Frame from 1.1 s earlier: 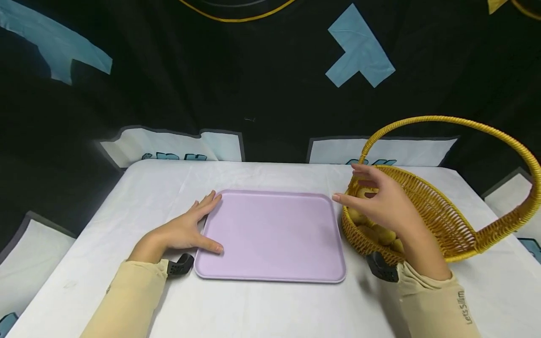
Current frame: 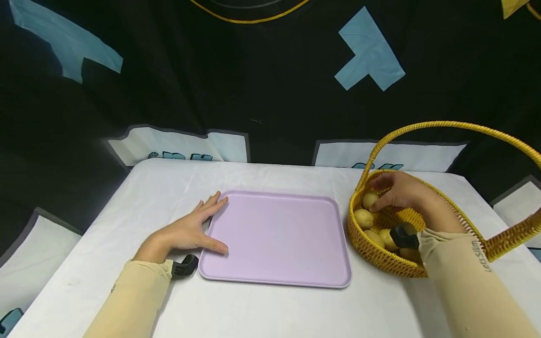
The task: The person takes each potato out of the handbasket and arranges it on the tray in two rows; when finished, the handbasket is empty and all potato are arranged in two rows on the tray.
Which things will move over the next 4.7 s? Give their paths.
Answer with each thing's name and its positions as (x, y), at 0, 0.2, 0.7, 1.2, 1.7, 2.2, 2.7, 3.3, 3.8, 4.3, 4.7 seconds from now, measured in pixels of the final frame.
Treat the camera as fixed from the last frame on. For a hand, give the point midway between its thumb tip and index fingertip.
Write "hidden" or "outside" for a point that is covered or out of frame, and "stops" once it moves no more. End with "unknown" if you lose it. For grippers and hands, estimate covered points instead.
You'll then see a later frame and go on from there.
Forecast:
small round yellow potato: (369, 200) (369, 200) (369, 202) (369, 200) (370, 200) (375, 196) (371, 194) (332, 195) (286, 202) (252, 208) (238, 208)
right hand: (361, 197) (361, 199) (359, 202) (357, 202) (358, 200) (362, 194) (356, 194) (320, 197) (275, 204) (242, 210) (228, 210)

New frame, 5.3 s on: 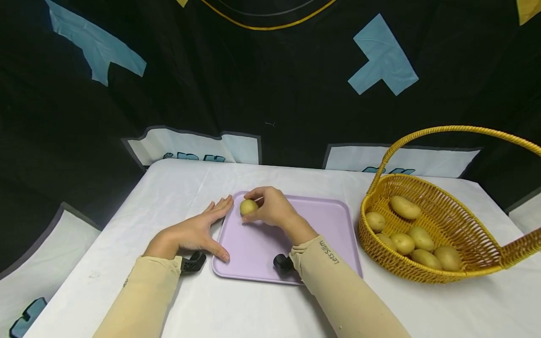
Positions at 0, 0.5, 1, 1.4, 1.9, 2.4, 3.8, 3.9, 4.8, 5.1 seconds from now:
right hand: (238, 209) (240, 207) (273, 197) (353, 195) (374, 206) (371, 210) (363, 218) (362, 219) stops

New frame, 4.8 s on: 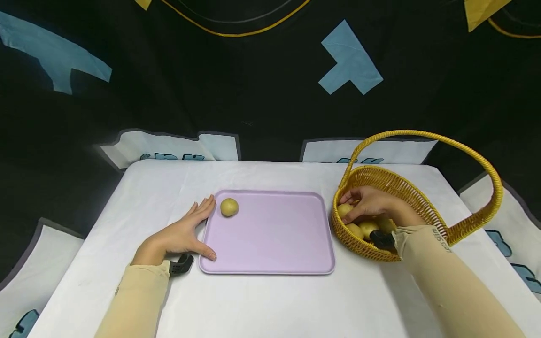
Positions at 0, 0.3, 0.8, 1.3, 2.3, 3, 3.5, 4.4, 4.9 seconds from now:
plump yellow potato: (345, 211) (345, 211) (346, 209) (354, 196) (282, 202) (257, 209) stops
right hand: (336, 213) (335, 213) (334, 210) (342, 196) (272, 205) (245, 212) (241, 213) (244, 207) (245, 210)

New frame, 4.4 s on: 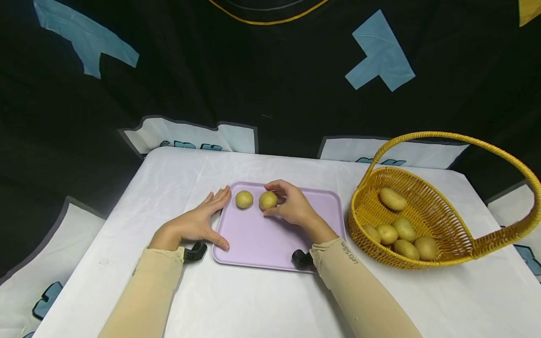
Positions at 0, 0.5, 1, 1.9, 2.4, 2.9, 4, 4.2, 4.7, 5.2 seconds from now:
round golden potato: (386, 234) (386, 234) (386, 234) (386, 234) (386, 234) (386, 234) (379, 230) (379, 230) (380, 227) (384, 217)
right hand: (258, 200) (260, 203) (269, 201) (343, 209) (371, 208) (369, 212) (367, 232) (368, 234) (369, 231) (371, 219)

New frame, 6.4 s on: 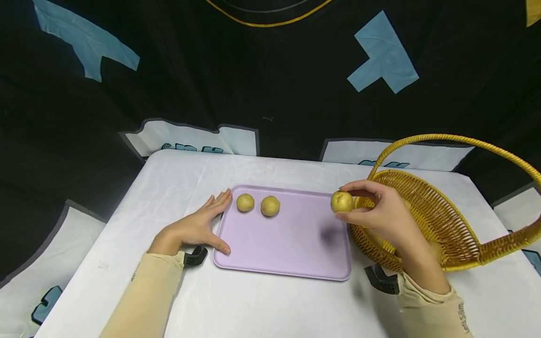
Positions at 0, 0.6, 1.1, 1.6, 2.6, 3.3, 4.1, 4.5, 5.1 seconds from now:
round golden potato: (341, 202) (308, 204) (303, 203) (300, 206) (298, 210) (293, 209) stops
right hand: (331, 203) (299, 204) (295, 202) (291, 204) (289, 209) (287, 209) (287, 209) (289, 207) (300, 200)

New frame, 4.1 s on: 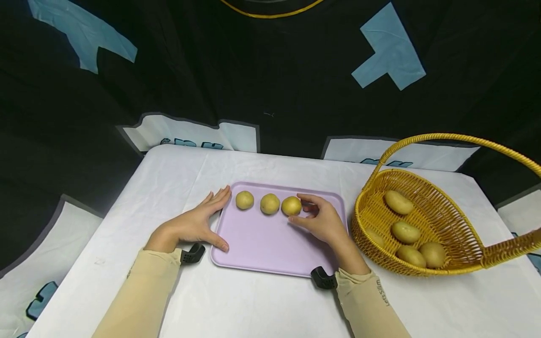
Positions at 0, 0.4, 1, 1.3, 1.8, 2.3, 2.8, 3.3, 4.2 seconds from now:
right hand: (287, 207) (289, 205) (300, 198) (315, 195) (346, 202) (356, 218) (362, 228) (357, 230) (357, 232)

